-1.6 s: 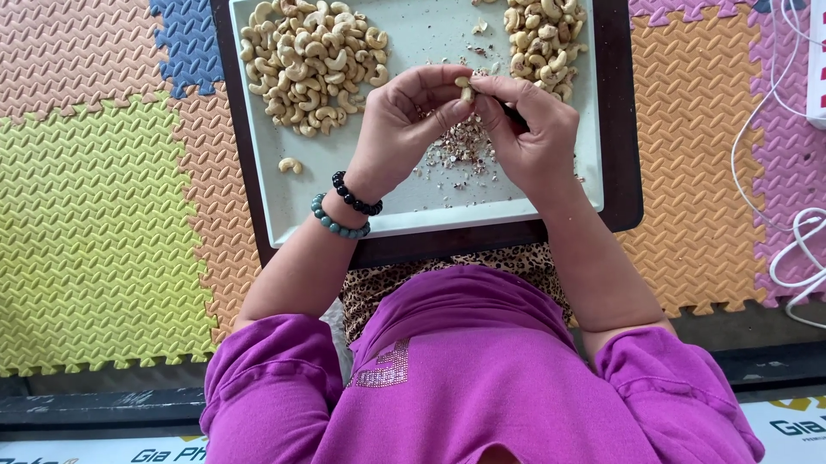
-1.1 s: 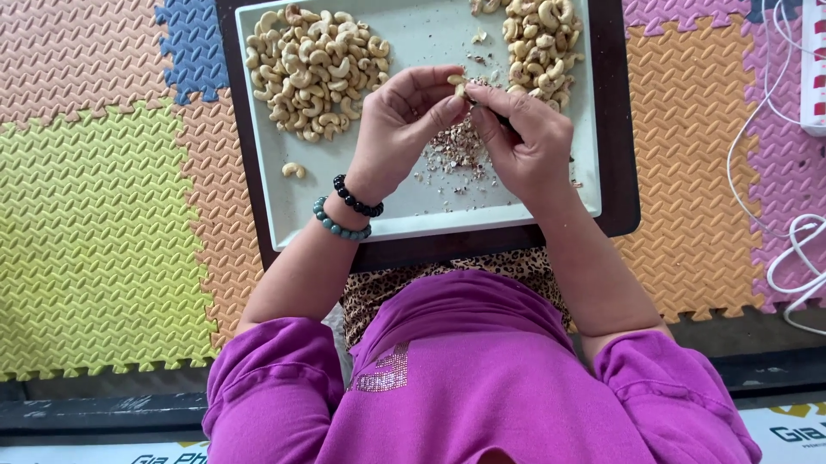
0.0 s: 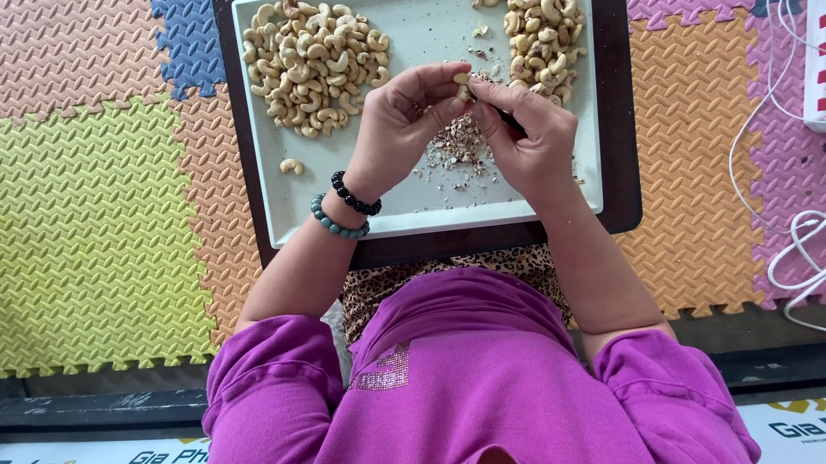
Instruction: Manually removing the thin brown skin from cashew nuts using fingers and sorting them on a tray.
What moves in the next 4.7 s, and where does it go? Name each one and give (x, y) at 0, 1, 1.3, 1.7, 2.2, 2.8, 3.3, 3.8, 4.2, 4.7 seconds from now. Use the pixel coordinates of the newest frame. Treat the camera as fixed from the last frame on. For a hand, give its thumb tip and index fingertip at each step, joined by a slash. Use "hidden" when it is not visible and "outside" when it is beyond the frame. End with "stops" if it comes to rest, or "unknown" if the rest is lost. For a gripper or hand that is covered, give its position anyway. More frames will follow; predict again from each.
small black-handled knife: (511, 120) (517, 122) (528, 124) (513, 123) (518, 123) (593, 115) (597, 106) (578, 108) (559, 161) (550, 186)
cashew nut: hidden hidden hidden hidden hidden hidden (533, 100) (494, 157) (491, 186) (481, 195)
left hand: (461, 110)/(464, 68) (464, 111)/(472, 71) (462, 107)/(469, 70) (455, 101)/(461, 63) (455, 102)/(462, 66) (323, 65)/(342, 22) (458, 107)/(469, 79) (472, 126)/(487, 95) (463, 119)/(473, 107) (464, 119)/(473, 98)
right hand: (473, 108)/(475, 88) (476, 108)/(480, 80) (480, 98)/(475, 83) (476, 107)/(479, 80) (482, 106)/(481, 82) (543, 90)/(542, 43) (548, 90)/(535, 44) (521, 96)/(517, 23) (486, 184)/(485, 109) (487, 202)/(472, 142)

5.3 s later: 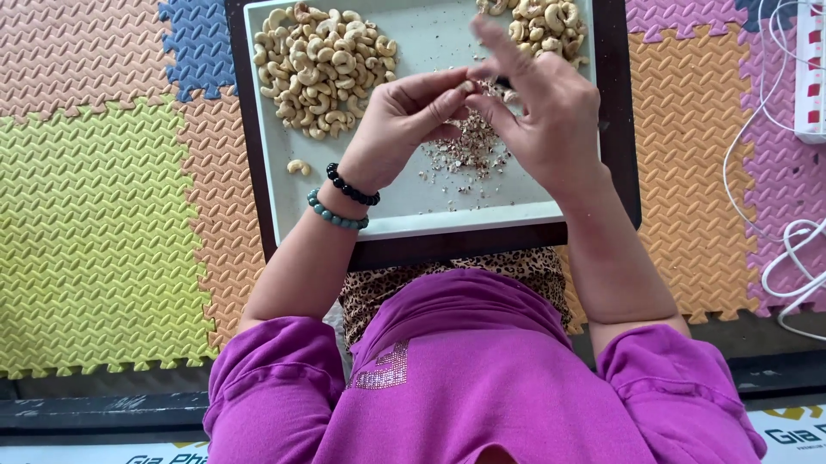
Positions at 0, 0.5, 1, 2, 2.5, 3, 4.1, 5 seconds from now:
small black-handled knife: (519, 93) (506, 120) (510, 120) (521, 122) (510, 118) stops
cashew nut: (469, 86) (448, 75) (450, 74) (453, 85) (453, 77) (455, 74) (456, 79) (442, 76)
left hand: (453, 101)/(464, 73) (447, 96)/(445, 56) (444, 88)/(446, 54) (449, 102)/(456, 71) (444, 92)/(450, 65) (450, 95)/(452, 54) (455, 99)/(456, 67) (436, 86)/(444, 56)
right hand: (471, 89)/(487, 22) (463, 104)/(463, 70) (466, 104)/(460, 74) (467, 106)/(461, 86) (469, 94)/(468, 74) stops

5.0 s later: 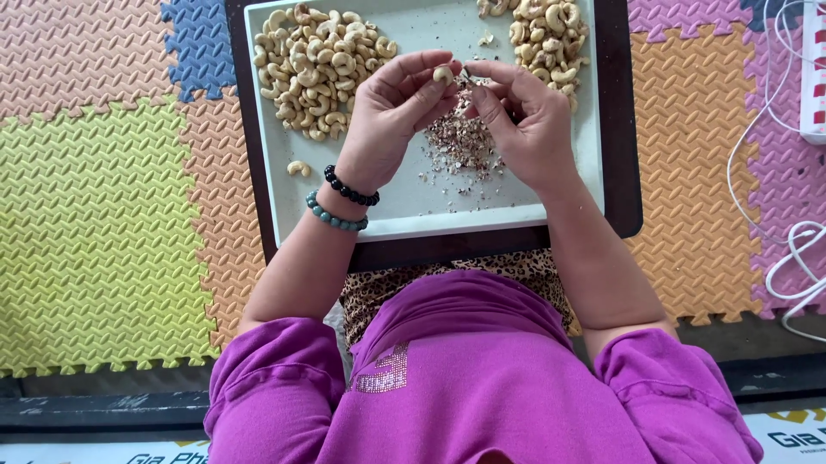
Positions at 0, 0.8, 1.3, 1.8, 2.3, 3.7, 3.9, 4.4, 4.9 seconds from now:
small black-handled knife: (512, 115) (635, 44) (569, 103) (541, 105) (509, 107) (513, 111) (521, 109) (525, 109) (509, 121)
cashew nut: hidden (515, 90) (508, 89) (458, 71) (457, 69) (460, 77) (456, 76) (450, 86) (450, 84)
left hand: (437, 85)/(444, 55) (378, 47)/(376, 22) (456, 108)/(471, 87) (451, 88)/(457, 61) (454, 94)/(456, 56) (459, 101)/(460, 75) (463, 100)/(455, 69) (456, 96)/(457, 71) (451, 95)/(447, 79)
right hand: (472, 99)/(469, 67) (604, 20)/outside (518, 95)/(498, 37) (512, 60)/(526, 3) (467, 94)/(470, 57) (470, 95)/(473, 61) (475, 90)/(478, 57) (482, 85)/(481, 60) (465, 105)/(466, 74)

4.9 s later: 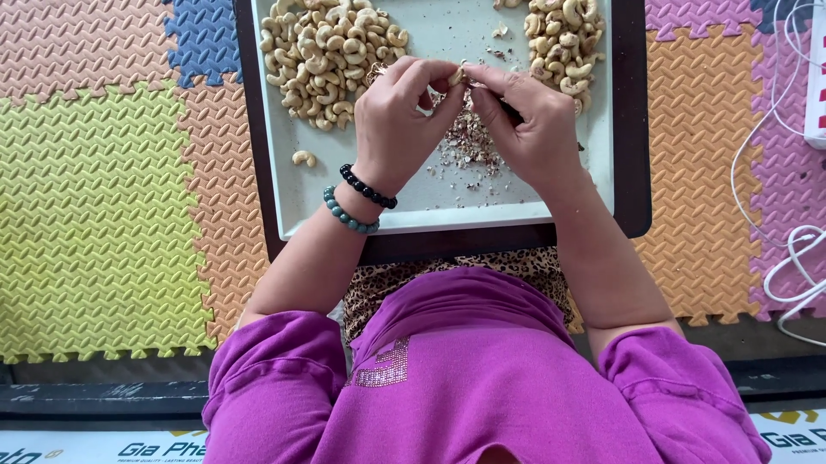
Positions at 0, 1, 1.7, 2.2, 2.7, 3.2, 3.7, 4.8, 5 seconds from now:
small black-handled knife: (515, 115) (611, 134) (533, 94) (537, 81) (540, 80) (531, 86) (517, 111) (518, 114) (531, 114)
cashew nut: hidden (548, 118) (475, 69) (472, 75) (469, 71) (462, 73) (466, 72) (469, 75) (468, 80)
left hand: (456, 87)/(452, 71) (386, 49)/(380, 12) (462, 82)/(470, 57) (471, 91)/(467, 69) (463, 83)/(471, 59) (459, 85)/(469, 60) (455, 86)/(466, 65) (459, 93)/(464, 78) (460, 98)/(463, 83)
right hand: (470, 97)/(472, 66) (548, 120)/(549, 72) (466, 95)/(529, 2) (474, 80)/outside (481, 75)/outside (477, 86)/(510, 14) (472, 91)/(477, 58) (474, 90)/(477, 65) (479, 86)/(471, 67)

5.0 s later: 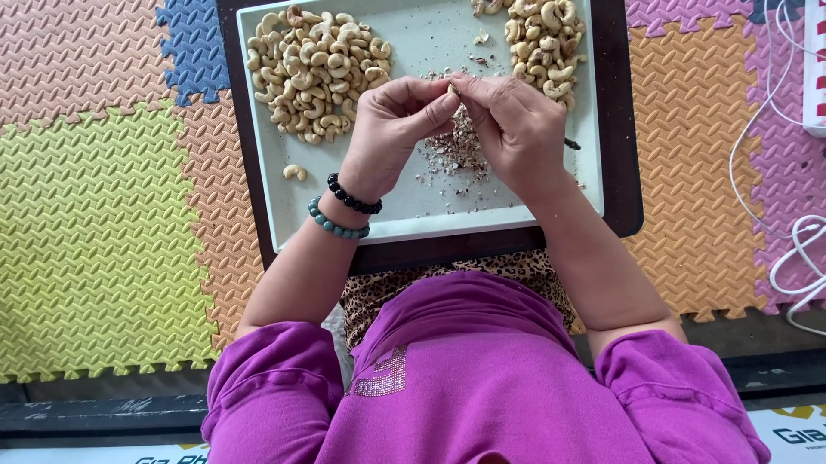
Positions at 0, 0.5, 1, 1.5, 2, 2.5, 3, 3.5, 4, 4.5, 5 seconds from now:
small black-handled knife: (516, 120) (514, 109) (516, 100) (619, 104) (598, 75) (519, 95) (507, 119) (509, 124) (507, 122) (504, 121) (516, 130)
left hand: (446, 106)/(449, 92) (452, 99)/(447, 74) (442, 91)/(437, 77) (386, 54)/(390, 44) (453, 114)/(464, 72) (444, 94)/(450, 65) (450, 105)/(452, 64) (451, 115)/(456, 79) (454, 110)/(455, 69) stops
right hand: (464, 94)/(454, 76) (471, 97)/(471, 59) (479, 90)/(472, 73) (560, 75)/(585, 3) (548, 72)/(579, 9) (476, 95)/(495, 35) (462, 107)/(465, 65) (465, 115)/(465, 82) (462, 112)/(467, 71) (466, 106)/(467, 68) (464, 98)/(460, 72)

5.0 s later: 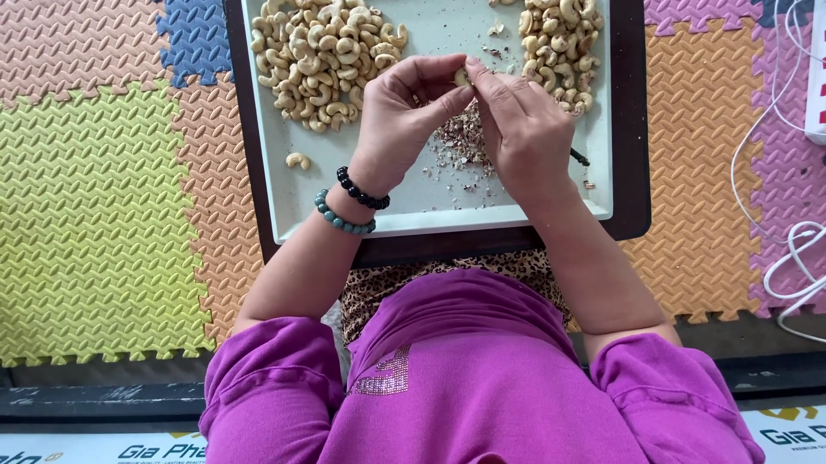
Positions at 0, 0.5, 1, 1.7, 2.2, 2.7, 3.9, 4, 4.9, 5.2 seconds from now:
small black-handled knife: (527, 124) (516, 121) (514, 117) (511, 119) (526, 119) (511, 118) (525, 120) (527, 123) (523, 113) (521, 113)
left hand: (466, 100)/(462, 61) (450, 75)/(461, 53) (457, 97)/(461, 56) (457, 102)/(463, 66) (457, 100)/(463, 73) (461, 104)/(460, 70) (460, 104)/(450, 56) (460, 106)/(449, 58) (453, 86)/(462, 67) (446, 77)/(463, 63)
right hand: (474, 89)/(473, 61) (473, 103)/(474, 71) (475, 102)/(474, 71) (469, 105)/(480, 66) (475, 95)/(477, 69) (469, 106)/(476, 63) (474, 100)/(467, 75) (477, 102)/(466, 77) (483, 96)/(487, 59) (479, 98)/(487, 55)

